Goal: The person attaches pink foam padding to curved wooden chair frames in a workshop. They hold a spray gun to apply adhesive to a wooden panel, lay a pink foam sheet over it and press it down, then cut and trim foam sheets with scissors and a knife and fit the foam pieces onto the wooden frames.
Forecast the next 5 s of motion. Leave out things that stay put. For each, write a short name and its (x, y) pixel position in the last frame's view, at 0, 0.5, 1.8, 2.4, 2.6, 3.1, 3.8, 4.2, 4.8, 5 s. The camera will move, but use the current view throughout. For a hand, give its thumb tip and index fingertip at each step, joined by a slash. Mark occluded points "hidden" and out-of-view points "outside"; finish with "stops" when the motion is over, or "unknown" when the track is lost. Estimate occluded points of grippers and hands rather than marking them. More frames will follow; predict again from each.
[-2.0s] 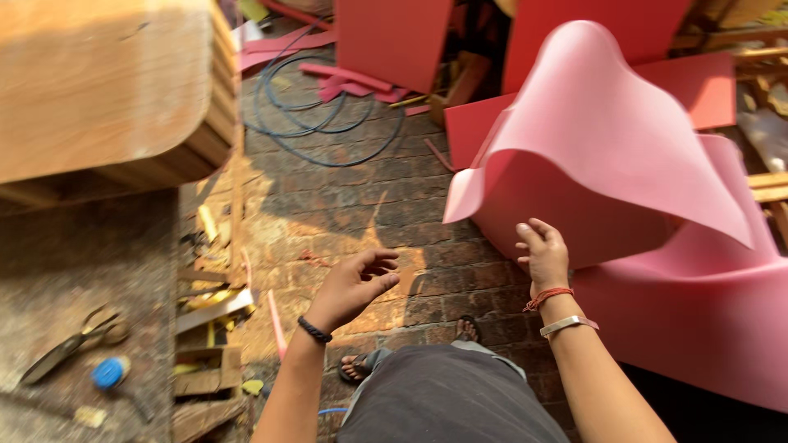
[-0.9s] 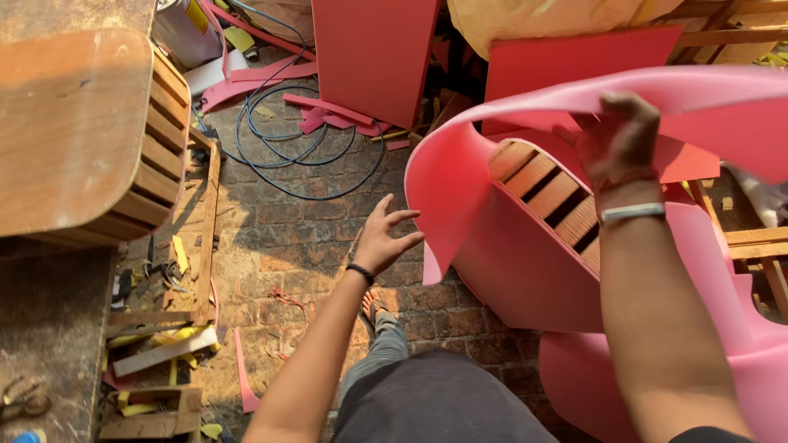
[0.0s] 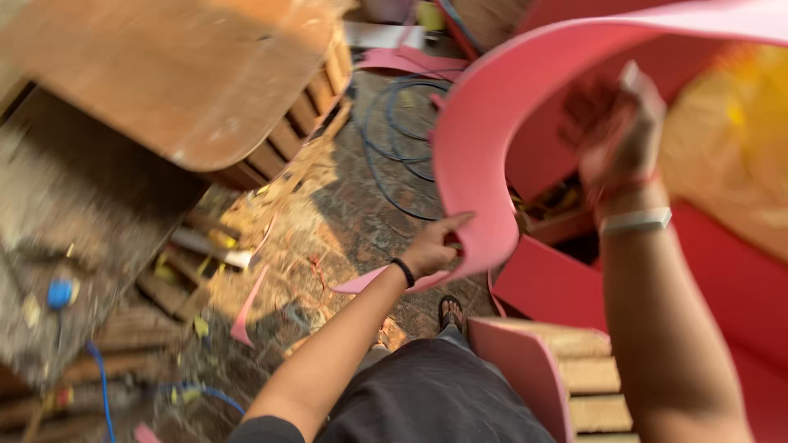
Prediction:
pink foam sheet: (499, 111) (493, 226) (248, 190) (270, 108) (266, 106) (267, 102) (259, 85) (234, 52) (238, 29) (239, 48)
left hand: (455, 247)/(473, 215) (416, 196)/(411, 201) (197, 253)/(192, 250) (158, 227)/(155, 230) (141, 207)/(139, 209) (160, 191)/(140, 190) (232, 139)/(189, 143) (292, 66)/(256, 69) (309, 52)/(279, 51) (312, 49)/(282, 43)
right hand: (619, 92)/(601, 98) (423, 244)/(440, 186) (385, 124)/(383, 115) (336, 2)/outside (330, 9)/outside (329, 7)/outside (319, 18)/(320, 8) (303, 27)/(303, 19) (304, 30)/(304, 27) (304, 30)/(303, 26)

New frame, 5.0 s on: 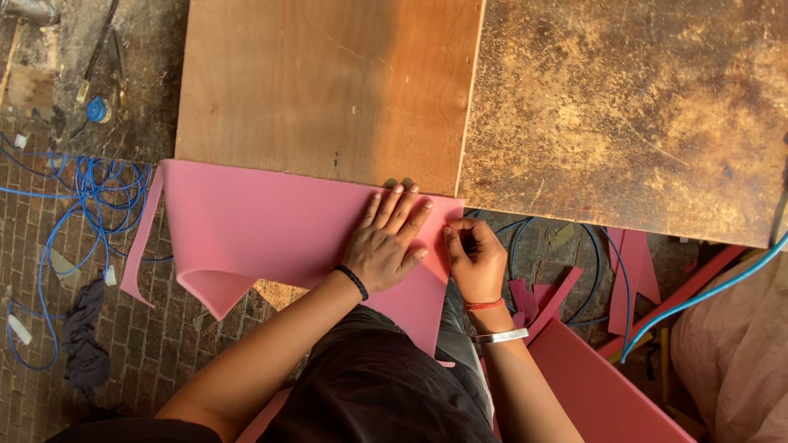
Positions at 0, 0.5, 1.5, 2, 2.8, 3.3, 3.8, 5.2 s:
pink foam sheet: (302, 230) (305, 209) (237, 184) (238, 179) (151, 224) (214, 244) (275, 240) (318, 179)
long flat knife blade: (98, 49) (98, 49) (98, 49) (98, 49) (110, 37) (147, 140) (156, 186) (242, 241)
left hand: (428, 250)/(424, 200) (315, 208)/(290, 164) (184, 193)/(186, 185) (110, 130)/(108, 124) (136, 111)/(137, 104) (209, 200)/(225, 186) (228, 184)/(229, 181) (176, 210)/(175, 203)
right hand: (448, 229)/(457, 222) (346, 232)/(360, 176) (191, 188)/(182, 138) (192, 173)/(192, 126) (114, 176)/(128, 167) (159, 217)/(172, 199) (169, 184)/(184, 197) (264, 244)/(254, 234)

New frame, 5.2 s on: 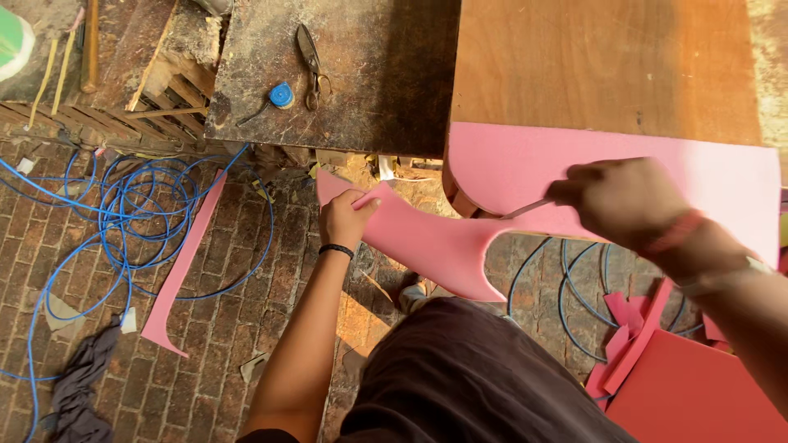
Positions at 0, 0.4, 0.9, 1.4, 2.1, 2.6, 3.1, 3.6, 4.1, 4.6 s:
long flat knife blade: (527, 209) (572, 203) (640, 218) (698, 218) (623, 186) (522, 348) (503, 344) (529, 382) (498, 333) (448, 334)
wide pink foam offcut: (419, 240) (421, 259) (422, 290) (509, 316) (497, 324) (443, 347) (394, 354) (416, 358) (325, 352) (337, 425)
left hand: (378, 202)/(367, 197) (378, 229)/(365, 228) (382, 267)/(365, 269) (492, 283)/(474, 285) (453, 320)/(437, 325) (395, 340)/(377, 346) (354, 355)/(338, 357) (353, 343)/(339, 351) (283, 386)/(264, 394) outside
right hand: (581, 202)/(550, 199) (613, 190)/(597, 187) (665, 197)/(640, 198) (723, 196)/(692, 200) (698, 252)/(680, 243) (585, 356)/(575, 345) (555, 364)/(552, 350) (553, 371)/(556, 362) (532, 342)/(532, 335) (497, 339)/(496, 333)

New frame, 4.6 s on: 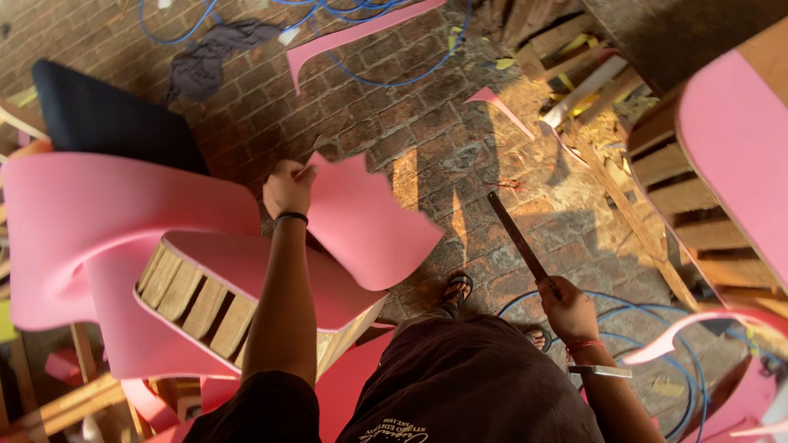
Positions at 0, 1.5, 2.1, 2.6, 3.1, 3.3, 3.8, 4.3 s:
long flat knife blade: (518, 239) (729, 281) outside outside outside outside outside outside
wide pink foam offcut: (367, 221) (218, 211) stops
thin curved pink foam offcut: (708, 320) (708, 320) (764, 371) (754, 360) (748, 354) (752, 354) (715, 347) (609, 283)
left hand: (314, 164)/(301, 169) (509, 208)/(513, 208) (786, 363)/(759, 372) (758, 363)/(741, 376) (745, 356)/(731, 370) (747, 359)/(733, 370) (699, 335)/(687, 337) (574, 286)/(575, 284)
right hand: (540, 282)/(541, 282) outside outside outside outside outside outside outside

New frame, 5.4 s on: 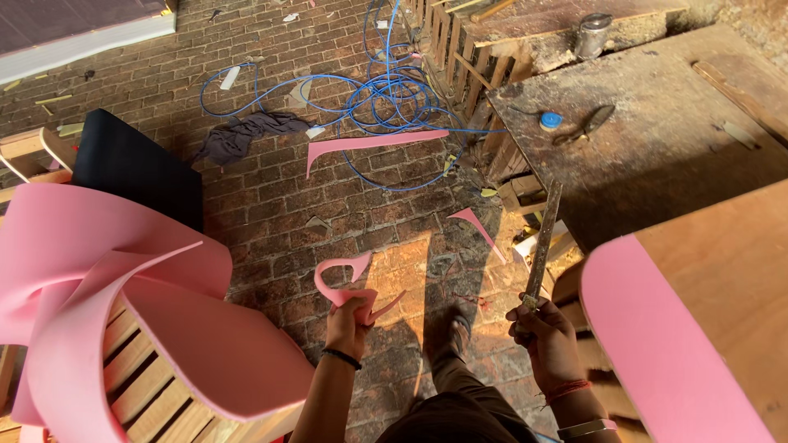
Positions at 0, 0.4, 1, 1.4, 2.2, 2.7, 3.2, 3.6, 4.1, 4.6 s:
long flat knife blade: (543, 244) (505, 164) (520, 111) (546, 102) (637, 178) (633, 118) (597, 118) (579, 124) (566, 120) (566, 120)
thin curved pink foam offcut: (351, 293) (329, 252) (374, 163) (479, 244) stops
left hand: (362, 293)/(357, 285) (339, 231)/(333, 218) (346, 123)/(353, 131) (373, 78)/(378, 81) (494, 123)/(497, 122) (525, 104)/(529, 106) (546, 110)/(549, 114) (551, 116)/(553, 113) (542, 175)/(546, 172) (532, 283)/(533, 285)
right hand: (522, 307)/(522, 301) (490, 208)/(488, 203) (495, 148)/(497, 148) (504, 134)/(504, 139) (578, 190)/(581, 190) (591, 132)/(589, 134) (547, 126)/(544, 128) (528, 134)/(533, 145) (478, 238)/(481, 249) (451, 372)/(455, 371)

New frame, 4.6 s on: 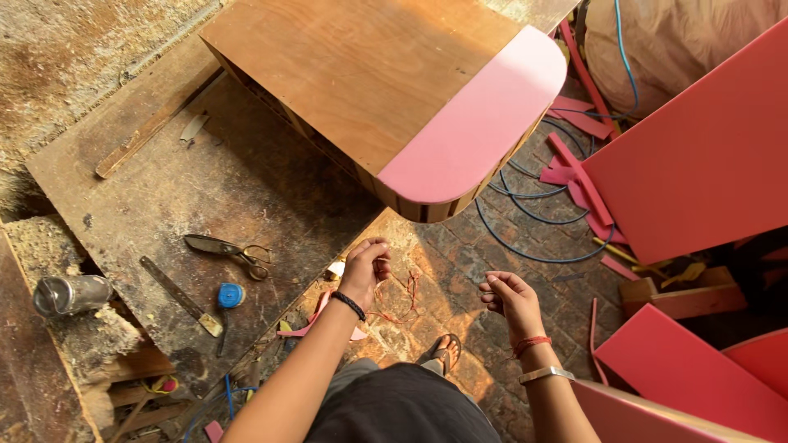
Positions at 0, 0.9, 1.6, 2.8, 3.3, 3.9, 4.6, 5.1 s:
pink foam sheet: (478, 121) (473, 137) (537, 57) outside outside outside outside outside
curved wooden frame with plywood panel: (376, 86) (379, 74) outside outside outside outside outside outside
left hand: (382, 245)/(383, 244) (355, 155)/(360, 165) outside/(402, 30) outside outside outside outside outside
right hand: (493, 277)/(487, 275) (513, 153)/(509, 156) (607, 100)/(574, 84) outside outside outside outside outside

